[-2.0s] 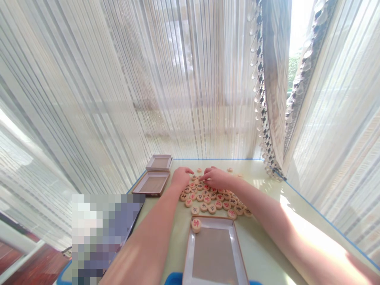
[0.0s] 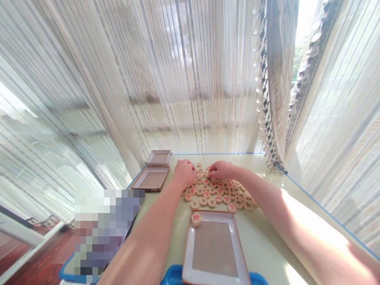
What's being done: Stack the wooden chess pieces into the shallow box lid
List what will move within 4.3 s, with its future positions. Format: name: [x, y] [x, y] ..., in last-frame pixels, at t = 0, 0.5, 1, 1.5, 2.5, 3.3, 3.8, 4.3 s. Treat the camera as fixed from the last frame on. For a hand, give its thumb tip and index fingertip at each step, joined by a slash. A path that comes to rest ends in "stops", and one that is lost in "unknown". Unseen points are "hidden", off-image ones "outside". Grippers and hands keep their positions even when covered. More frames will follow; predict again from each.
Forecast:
left hand: [195, 169]/[195, 171] [205, 173]/[207, 174] [215, 175]/[217, 178] [214, 177]/[215, 179] [217, 177]/[218, 178] [212, 175]/[214, 177] [209, 172]/[211, 169] [207, 172]/[209, 171]
right hand: [209, 176]/[211, 178] [214, 166]/[212, 166] [226, 169]/[221, 168] [224, 178]/[224, 178] [231, 171]/[227, 168] [222, 176]/[218, 175] [223, 175]/[221, 177] unknown

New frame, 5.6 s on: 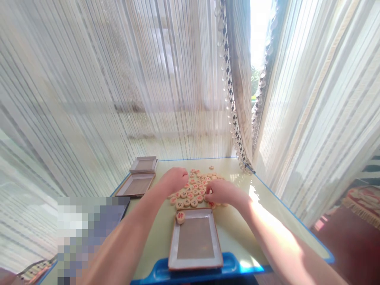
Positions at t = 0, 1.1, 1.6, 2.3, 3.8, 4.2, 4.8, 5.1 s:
shallow box lid: [195, 237] [195, 237] [201, 224] [201, 230] stops
wooden chess piece with red character: hidden [204, 206] [204, 197] [192, 216] [201, 232] [194, 232] [191, 230] [189, 227]
left hand: [184, 177]/[184, 184] [175, 186]/[174, 194] [176, 187]/[176, 194] [177, 187]/[177, 193] [175, 186]/[174, 194] [173, 210]/[172, 212] [182, 211]/[180, 212] [186, 210]/[184, 211]
right hand: [209, 198]/[211, 202] [205, 212]/[203, 212] [204, 201]/[201, 201] [197, 222]/[200, 217] [205, 232]/[208, 233] [199, 234]/[204, 231] [197, 235]/[199, 230] [194, 231]/[198, 227]

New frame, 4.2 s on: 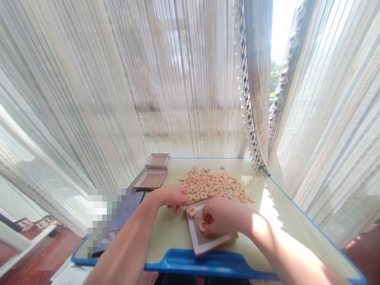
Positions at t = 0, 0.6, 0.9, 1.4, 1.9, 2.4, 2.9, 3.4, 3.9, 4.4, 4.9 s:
wooden chess piece with red character: [203, 226] [200, 225] [199, 222] stops
left hand: [183, 204]/[182, 206] [191, 206]/[190, 207] [196, 205]/[193, 206] [196, 204]/[194, 207] [196, 204]/[194, 206] [196, 204]/[194, 207] [195, 204]/[193, 207] [194, 205]/[194, 209] [190, 207]/[195, 210] stops
right hand: [207, 230]/[212, 227] [205, 230]/[208, 225] [203, 225]/[206, 223] [199, 216]/[199, 217] [200, 223]/[205, 221] [200, 216]/[203, 216] [198, 206]/[200, 207] [197, 211]/[200, 210] [196, 211]/[198, 210] [199, 210]/[201, 211] [200, 210]/[198, 205]

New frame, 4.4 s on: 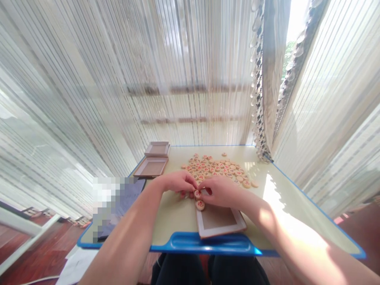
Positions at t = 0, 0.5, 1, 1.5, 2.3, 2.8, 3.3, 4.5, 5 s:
pile of wooden chess pieces: [217, 170] [217, 170] [217, 170] [217, 170] [217, 170] [217, 170] [217, 170] [209, 172] [209, 172]
left hand: [192, 193]/[197, 195] [193, 192]/[198, 195] [193, 192]/[198, 196] [194, 193]/[198, 195] [192, 193]/[198, 196] [193, 193]/[198, 196] [192, 192]/[197, 195] [195, 170]/[196, 164] [199, 172]/[200, 168]
right hand: [201, 195]/[203, 196] [203, 195]/[200, 191] [202, 196]/[200, 191] [205, 195]/[201, 192] [201, 198]/[199, 195] [204, 211]/[199, 193] [202, 208]/[201, 195] [220, 167]/[217, 166] [215, 169]/[211, 169]

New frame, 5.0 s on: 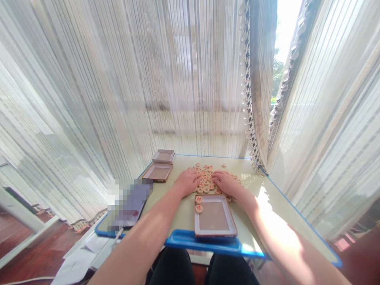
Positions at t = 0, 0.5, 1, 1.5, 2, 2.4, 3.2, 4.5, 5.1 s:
left hand: [199, 179]/[200, 175] [199, 173]/[199, 175] [202, 177]/[202, 175] [194, 175]/[200, 170] [196, 177]/[202, 179] [203, 181]/[200, 183] [198, 174]/[204, 168] [191, 174]/[199, 169] [189, 173]/[196, 166]
right hand: [213, 178]/[210, 178] [207, 192]/[205, 195] [207, 190]/[201, 192] [221, 174]/[215, 173] [222, 179]/[216, 180] [227, 176]/[223, 175] [226, 175]/[218, 169] [212, 194]/[208, 196] [220, 184]/[216, 186]

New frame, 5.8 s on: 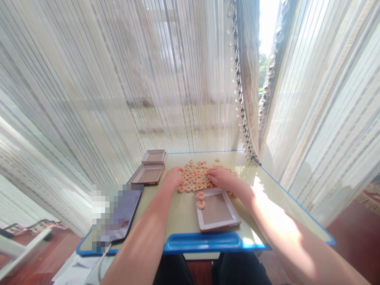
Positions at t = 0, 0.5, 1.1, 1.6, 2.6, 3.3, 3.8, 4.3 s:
round wooden chess piece: hidden hidden hidden hidden [200, 184] [204, 199] [205, 199] [207, 205]
pile of wooden chess pieces: [199, 177] [204, 178] [209, 177] [210, 177] [208, 173] stops
left hand: [179, 177]/[183, 172] [195, 172]/[196, 170] [192, 176]/[197, 174] [190, 177]/[197, 173] [203, 189]/[204, 184] [199, 193]/[203, 194] [198, 197]/[202, 198] [198, 198]/[199, 199]
right hand: [208, 176]/[205, 178] [213, 172]/[209, 172] [226, 174]/[221, 171] [231, 172]/[225, 169] [220, 176]/[217, 177] [208, 198]/[211, 200] [210, 198]/[208, 198] [206, 209]/[206, 207]

